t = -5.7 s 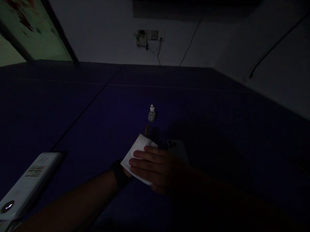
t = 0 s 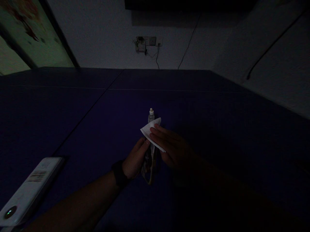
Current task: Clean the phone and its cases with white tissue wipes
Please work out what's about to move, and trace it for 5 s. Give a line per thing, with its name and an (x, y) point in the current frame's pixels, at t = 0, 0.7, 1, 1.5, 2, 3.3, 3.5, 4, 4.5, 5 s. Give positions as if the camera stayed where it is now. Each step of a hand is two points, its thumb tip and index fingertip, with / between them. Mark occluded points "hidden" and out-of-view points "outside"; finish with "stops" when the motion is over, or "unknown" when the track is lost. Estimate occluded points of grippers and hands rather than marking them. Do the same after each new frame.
white tissue wipe: (152, 133) (152, 134) (154, 136) (155, 136) (155, 134) (151, 139) (153, 134) (155, 135) (160, 145) (158, 143)
clear patterned phone case: (150, 161) (150, 160) (149, 158) (147, 160) (148, 161) (148, 163) (148, 164) (150, 161) (157, 172) (155, 172)
left hand: (151, 139)/(154, 136) (145, 136)/(158, 140) (142, 136)/(154, 139) (140, 134)/(154, 137) (139, 135)/(153, 135) unknown
right hand: (161, 150)/(147, 136) (157, 149)/(147, 137) (158, 150)/(147, 145) (160, 149)/(149, 143) (158, 150)/(147, 142) (159, 154)/(148, 148) (160, 149)/(149, 142) (163, 148)/(151, 141) (161, 170)/(155, 148) (164, 158)/(151, 149)

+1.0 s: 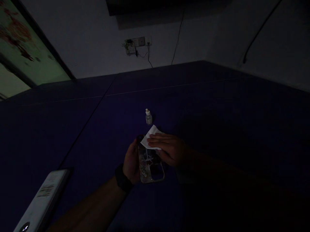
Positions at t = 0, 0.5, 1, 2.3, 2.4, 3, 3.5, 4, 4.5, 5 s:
white tissue wipe: (152, 137) (152, 136) (152, 135) (149, 139) (150, 135) (152, 135) (159, 145) (157, 143) (156, 149) (160, 145)
clear patterned phone case: (150, 159) (149, 161) (149, 162) (150, 164) (150, 165) (151, 162) (158, 172) (158, 172) stops
right hand: (158, 150)/(147, 146) (159, 149)/(148, 144) (158, 150)/(145, 144) (158, 154)/(147, 150) (159, 149)/(147, 143) (162, 148)/(149, 142) (162, 170)/(155, 149) (164, 157)/(150, 150) (166, 163)/(152, 159) (166, 160)/(153, 154)

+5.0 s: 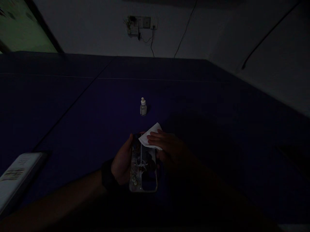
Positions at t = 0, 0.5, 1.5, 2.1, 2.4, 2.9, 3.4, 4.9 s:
white tissue wipe: (152, 137) (144, 138) (145, 141) (148, 135) (147, 140) (150, 137) (150, 137) (149, 140)
right hand: (156, 152)/(142, 145) (150, 154)/(136, 144) (149, 158)/(135, 149) (152, 151)/(140, 140) (150, 156)/(137, 149) (154, 152)/(141, 143) (153, 154)/(140, 144) (152, 158)/(140, 150)

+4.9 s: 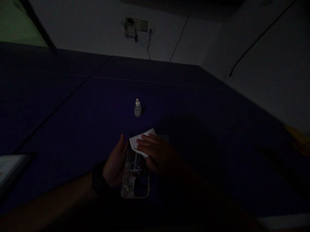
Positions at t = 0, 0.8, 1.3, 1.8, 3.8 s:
white tissue wipe: (142, 141) (145, 142) (142, 147) (140, 149) (145, 144)
left hand: (127, 136)/(141, 138) (126, 135)/(143, 135) (127, 133)/(146, 134) (129, 135)/(148, 142) (130, 134)/(149, 138)
right hand: (145, 159)/(133, 151) (148, 158)/(139, 150) (144, 167)/(138, 154) (143, 165)/(134, 149) (148, 155)/(137, 145)

